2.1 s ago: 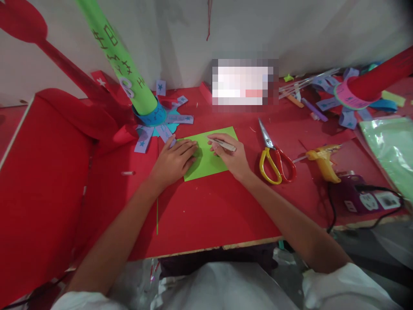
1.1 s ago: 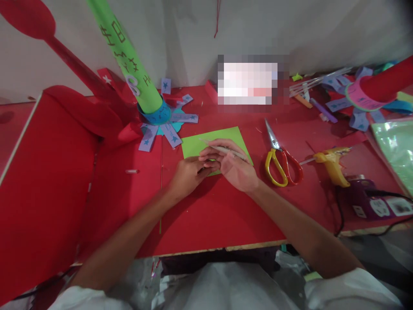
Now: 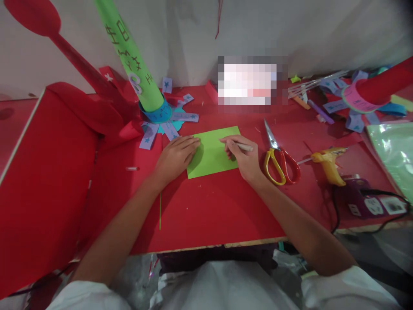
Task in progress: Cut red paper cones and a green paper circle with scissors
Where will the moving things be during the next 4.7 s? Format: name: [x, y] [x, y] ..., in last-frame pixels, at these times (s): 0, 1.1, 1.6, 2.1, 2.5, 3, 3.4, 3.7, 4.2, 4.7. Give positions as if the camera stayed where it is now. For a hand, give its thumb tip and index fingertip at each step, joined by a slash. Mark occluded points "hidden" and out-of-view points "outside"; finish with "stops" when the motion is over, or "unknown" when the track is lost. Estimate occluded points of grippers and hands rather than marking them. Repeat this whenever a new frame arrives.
white pencil: [236, 145] [211, 168] [208, 170] [208, 170] [208, 170] [208, 170] [209, 168] [210, 166] stops
left hand: [194, 151]/[202, 144] [192, 163]/[203, 156] [189, 175]/[198, 147] [192, 176]/[196, 142] [192, 176]/[195, 141] [192, 176]/[195, 141] [192, 176]/[196, 142] [191, 175]/[196, 142] [190, 170]/[195, 142] [190, 170]/[195, 142]
right hand: [226, 140]/[221, 144] [201, 173]/[199, 174] [201, 177]/[204, 173] [201, 177]/[203, 174] [201, 177]/[202, 175] [200, 176]/[203, 173] [200, 174]/[203, 172] [200, 171]/[204, 170] [201, 168]/[204, 168] [201, 168]/[205, 167]

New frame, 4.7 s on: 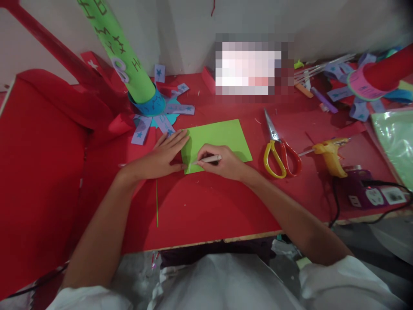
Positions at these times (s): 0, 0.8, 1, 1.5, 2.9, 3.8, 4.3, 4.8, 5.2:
white pencil: [207, 159] [210, 155] [211, 151] [213, 150] [214, 148] [220, 144] [222, 143] [228, 141] [220, 146]
left hand: [186, 165]/[191, 135] [187, 166]/[192, 135] [187, 166]/[192, 135] [187, 166]/[193, 135] [189, 147]/[192, 139] [189, 147]/[193, 138] [189, 147]/[193, 139] [192, 148]/[196, 136] [188, 140]/[191, 138]
right hand: [198, 163]/[202, 162] [199, 156]/[205, 156] [200, 153]/[207, 153] [201, 152]/[208, 153] [202, 149]/[208, 150] [210, 144]/[217, 146] [213, 141]/[221, 145] [221, 142]/[217, 139] [217, 152]/[209, 141]

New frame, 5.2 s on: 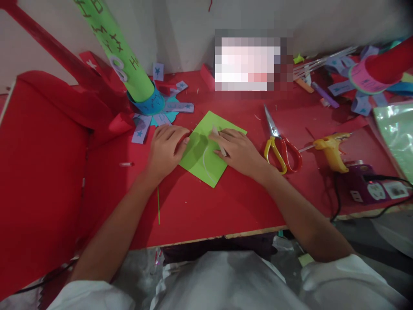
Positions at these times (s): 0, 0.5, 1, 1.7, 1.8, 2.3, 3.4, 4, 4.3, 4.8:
white pencil: [219, 144] [235, 138] [233, 150] [227, 150] [227, 150] [225, 151] [226, 148] [225, 148] [225, 148] [226, 145]
left hand: [188, 138]/[191, 136] [193, 148]/[202, 134] [198, 153]/[205, 141] [198, 152]/[208, 137] stops
right hand: [217, 149]/[208, 139] [221, 138]/[212, 134] [221, 146]/[214, 148] [217, 151]/[211, 148] [217, 150]/[213, 150] [214, 152]/[214, 153] [216, 147]/[216, 149] [216, 147]/[216, 149] [216, 147]/[215, 150] [218, 143]/[218, 147]

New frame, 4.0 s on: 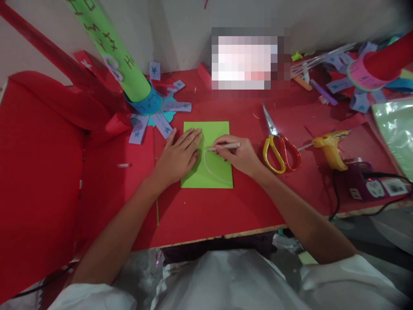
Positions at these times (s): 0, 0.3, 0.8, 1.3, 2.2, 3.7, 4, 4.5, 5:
green paper sheet: [206, 154] [206, 154] [207, 154] [210, 156] [210, 165] stops
white pencil: [223, 147] [223, 148] [225, 144] [225, 136] [227, 150] [227, 146] stops
right hand: [214, 147]/[214, 149] [214, 147]/[214, 149] [216, 143]/[216, 147] [220, 147]/[211, 134] [214, 152]/[219, 151] [215, 147]/[219, 149] stops

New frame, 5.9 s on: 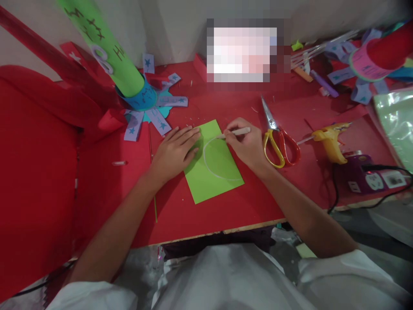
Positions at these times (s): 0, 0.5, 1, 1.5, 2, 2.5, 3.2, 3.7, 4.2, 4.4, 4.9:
green paper sheet: [208, 161] [208, 160] [209, 161] [216, 161] [218, 166] stops
white pencil: [234, 133] [240, 130] [244, 130] [226, 133] [234, 135] [224, 143] [224, 139] [224, 141] [225, 136] stops
right hand: [222, 131]/[227, 137] [228, 126]/[233, 134] [234, 123]/[239, 133] [219, 140]/[212, 133] [221, 133]/[216, 137] [212, 144]/[218, 145] [214, 139]/[219, 143] [212, 140]/[218, 144] [214, 136]/[220, 140] stops

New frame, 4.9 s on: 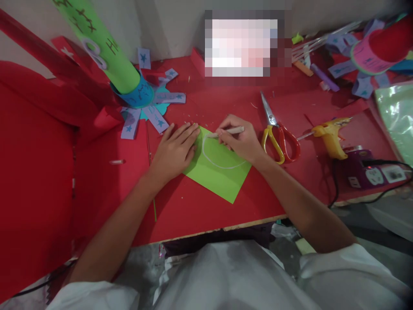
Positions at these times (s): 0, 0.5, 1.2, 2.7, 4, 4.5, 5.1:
green paper sheet: [217, 164] [218, 165] [217, 164] [218, 170] [206, 167] [206, 167] [202, 167]
white pencil: [226, 132] [225, 134] [234, 125] [269, 107] [249, 116] [250, 116] [244, 116]
left hand: [193, 145]/[204, 131] [193, 146]/[204, 130] [193, 145]/[203, 131] [210, 160]/[198, 141] [173, 133]/[177, 133] [187, 139]/[187, 131] [210, 165]/[212, 148]
right hand: [213, 130]/[221, 137] [212, 132]/[219, 138] [224, 120]/[227, 126] [268, 97]/[255, 103] [244, 109]/[236, 113] [245, 108]/[237, 114] [239, 113]/[231, 114]

